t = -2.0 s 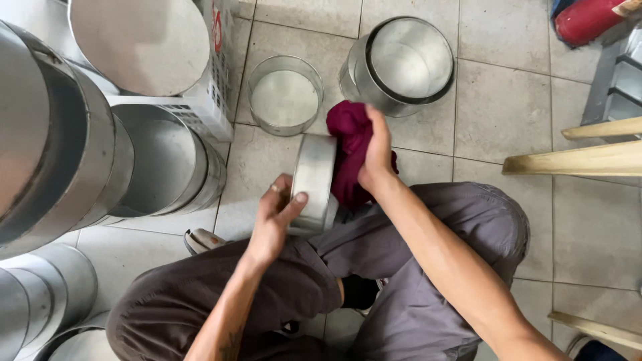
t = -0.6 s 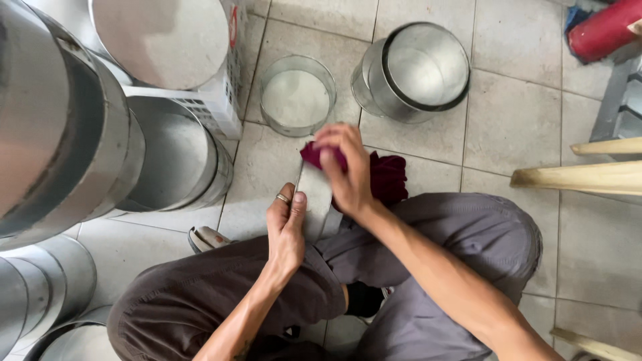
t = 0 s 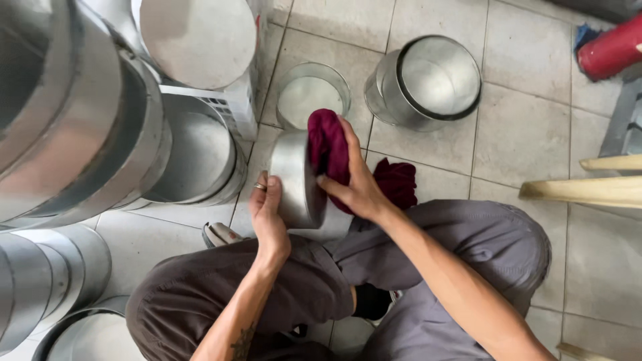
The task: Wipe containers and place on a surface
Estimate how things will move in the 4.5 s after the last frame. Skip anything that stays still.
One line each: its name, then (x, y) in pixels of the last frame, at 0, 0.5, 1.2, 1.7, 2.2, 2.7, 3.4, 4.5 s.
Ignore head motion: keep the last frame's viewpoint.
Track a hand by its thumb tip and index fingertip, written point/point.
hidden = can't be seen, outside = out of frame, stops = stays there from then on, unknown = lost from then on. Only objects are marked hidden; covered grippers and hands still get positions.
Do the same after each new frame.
round metal cake pan: (297, 178) (277, 176) (258, 177) (264, 178) (271, 176) (299, 181) (281, 158) (284, 162)
magenta cloth: (336, 155) (378, 147) (364, 141) (359, 133) (359, 127) (301, 153) (326, 185) (317, 167)
left hand: (273, 175)/(281, 185) (260, 166)/(271, 171) (246, 158)/(255, 159) (246, 160)/(252, 175) (246, 155)/(253, 167) (272, 170)/(287, 169) (233, 164)/(246, 164) (227, 163)/(247, 169)
right hand: (320, 180)/(332, 119) (360, 124)/(354, 95) (336, 100)/(329, 79) (339, 87)/(332, 66) (351, 92)/(343, 59) (293, 152)/(294, 138) (312, 173)/(314, 156) (322, 144)/(309, 129)

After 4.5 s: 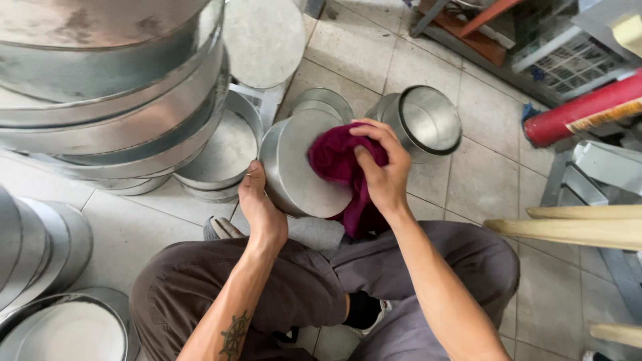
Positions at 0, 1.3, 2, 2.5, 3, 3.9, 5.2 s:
round metal cake pan: (306, 165) (317, 186) (332, 181) (315, 211) (319, 214) (300, 201) (321, 205)
magenta cloth: (346, 168) (347, 182) (361, 203) (385, 193) (392, 193) (333, 172) (337, 201)
left hand: (255, 158)/(271, 167) (299, 182)/(309, 200) (304, 194)/(307, 201) (306, 193)/(311, 201) (306, 196)/(309, 208) (297, 194)/(298, 196) (302, 224)/(293, 247)
right hand: (353, 150)/(346, 135) (340, 163)/(310, 151) (359, 139)/(340, 145) (327, 196)/(315, 183) (339, 195)/(320, 180) (322, 179)/(297, 144) (354, 239)/(332, 221)

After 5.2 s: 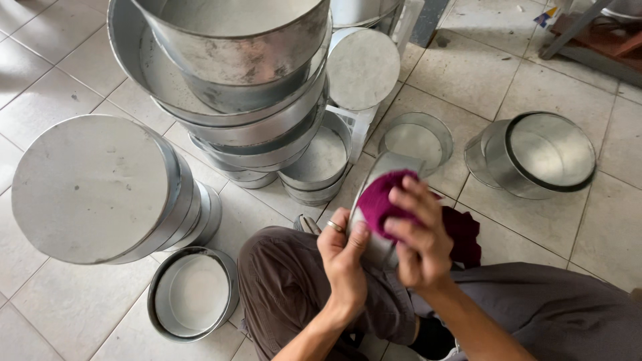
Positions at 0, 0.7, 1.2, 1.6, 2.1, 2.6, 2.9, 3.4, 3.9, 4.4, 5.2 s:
round metal cake pan: (383, 209) (371, 205) (382, 161) (428, 206) (399, 216) (387, 205) (384, 213) (396, 218) (406, 225) (395, 220) (385, 191)
magenta cloth: (396, 206) (414, 173) (413, 219) (469, 208) (455, 222) (455, 227) (434, 208) (414, 202) (417, 240) (440, 233) (435, 221)
left hand: (363, 222)/(353, 241) (346, 227)/(350, 221) (374, 206)/(370, 206) (409, 242)/(406, 249) (379, 217)/(373, 224) (362, 184)/(366, 175) (361, 199)/(368, 170) (372, 197)/(378, 173) (382, 197)/(389, 180) (370, 192)/(374, 180) (374, 192)/(365, 164)
right hand: (407, 242)/(390, 224) (417, 204)/(401, 176) (423, 180)/(409, 167) (468, 168)/(462, 148) (454, 170)/(432, 164) (430, 217)/(410, 216) (438, 186)/(426, 171) (413, 202)/(411, 186) (378, 195)/(379, 189) (374, 214)/(365, 209) (388, 227)/(377, 224)

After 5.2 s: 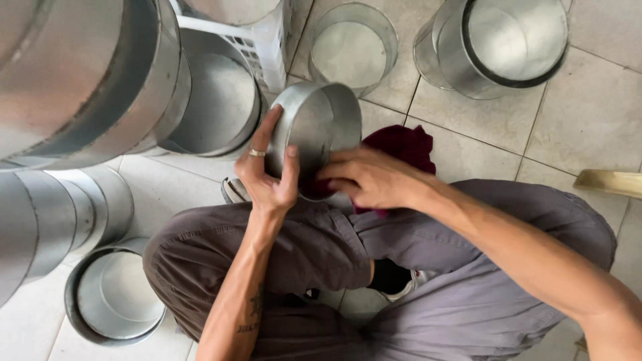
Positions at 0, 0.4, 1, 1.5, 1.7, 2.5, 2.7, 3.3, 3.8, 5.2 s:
round metal cake pan: (316, 138) (314, 131) (310, 146) (315, 153) (322, 160) (297, 218) (234, 267) (112, 301) (96, 298) (96, 298)
magenta cloth: (386, 160) (388, 159) (387, 155) (392, 156) (400, 156) (354, 168) (291, 203) (240, 219) (269, 200) outside
left hand: (298, 150)/(279, 108) (307, 153)/(285, 111) (291, 145)/(275, 109) (298, 144)/(286, 115) (301, 141)/(295, 115) (245, 254)/(223, 203) (172, 333)/(148, 281) (89, 354)/(82, 340) (89, 349)/(47, 357) (486, 91)/(489, 89)
right hand: (330, 180)/(317, 177) (311, 187)/(310, 192) (335, 181)/(321, 182) (338, 182)/(331, 175) (353, 174)/(343, 164) (370, 151)/(347, 144) (288, 181)/(263, 183) (235, 193)/(207, 195) (264, 170)/(234, 165) outside

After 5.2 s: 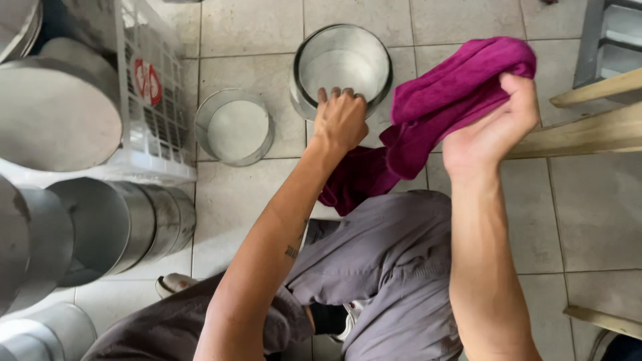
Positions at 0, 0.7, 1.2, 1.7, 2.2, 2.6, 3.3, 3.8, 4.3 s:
round metal cake pan: (343, 68) (340, 33) (270, 201) (231, 238) (234, 232) (243, 238) (229, 250) (224, 262) (210, 246)
magenta cloth: (426, 115) (428, 104) (346, 158) (233, 214) (272, 190) (241, 220) (269, 160) (262, 145) (258, 135)
left hand: (351, 118)/(354, 115) (350, 74)/(343, 78) (248, 203)/(255, 200) (218, 234)/(230, 240) (238, 249)/(238, 246) (226, 229)/(236, 224) (229, 235)/(242, 231) (230, 251)/(243, 236) (203, 236)/(212, 232)
right hand: (506, 74)/(495, 62) (494, 74)/(496, 63) (395, 128)/(376, 108) (207, 222)/(209, 209) (251, 157)/(245, 155) (218, 197)/(214, 188) (238, 137)/(235, 108) (218, 116)/(219, 93) (220, 98)/(216, 77)

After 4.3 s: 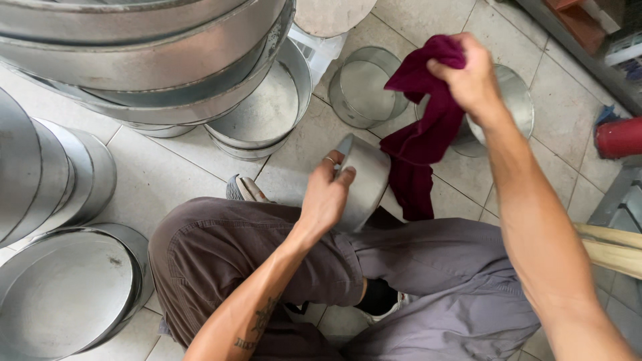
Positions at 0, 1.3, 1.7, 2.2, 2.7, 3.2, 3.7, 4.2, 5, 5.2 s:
round metal cake pan: (358, 183) (354, 180) (362, 167) (364, 180) (366, 179) (369, 174) (355, 175) (354, 176) stops
magenta cloth: (426, 115) (403, 184) (417, 182) (423, 181) (434, 178) (408, 173) (408, 176) (413, 177) (456, 172) (439, 169)
left hand: (350, 169)/(352, 170) (341, 171)/(347, 176) (338, 167)/(348, 168) (351, 176)/(358, 181) (355, 182)/(356, 190) (355, 177)/(361, 173) (342, 165)/(341, 181) (330, 168)/(334, 188) (334, 169)/(342, 168) (331, 162)/(339, 169)
right hand: (429, 66)/(436, 48) (374, 213)/(358, 179) (356, 194)/(356, 178) (381, 164)/(379, 148) (394, 169)/(385, 137) (417, 128)/(401, 121) (389, 138)/(382, 127) (400, 137)/(379, 129) (489, 115)/(471, 115) (473, 107)/(462, 113)

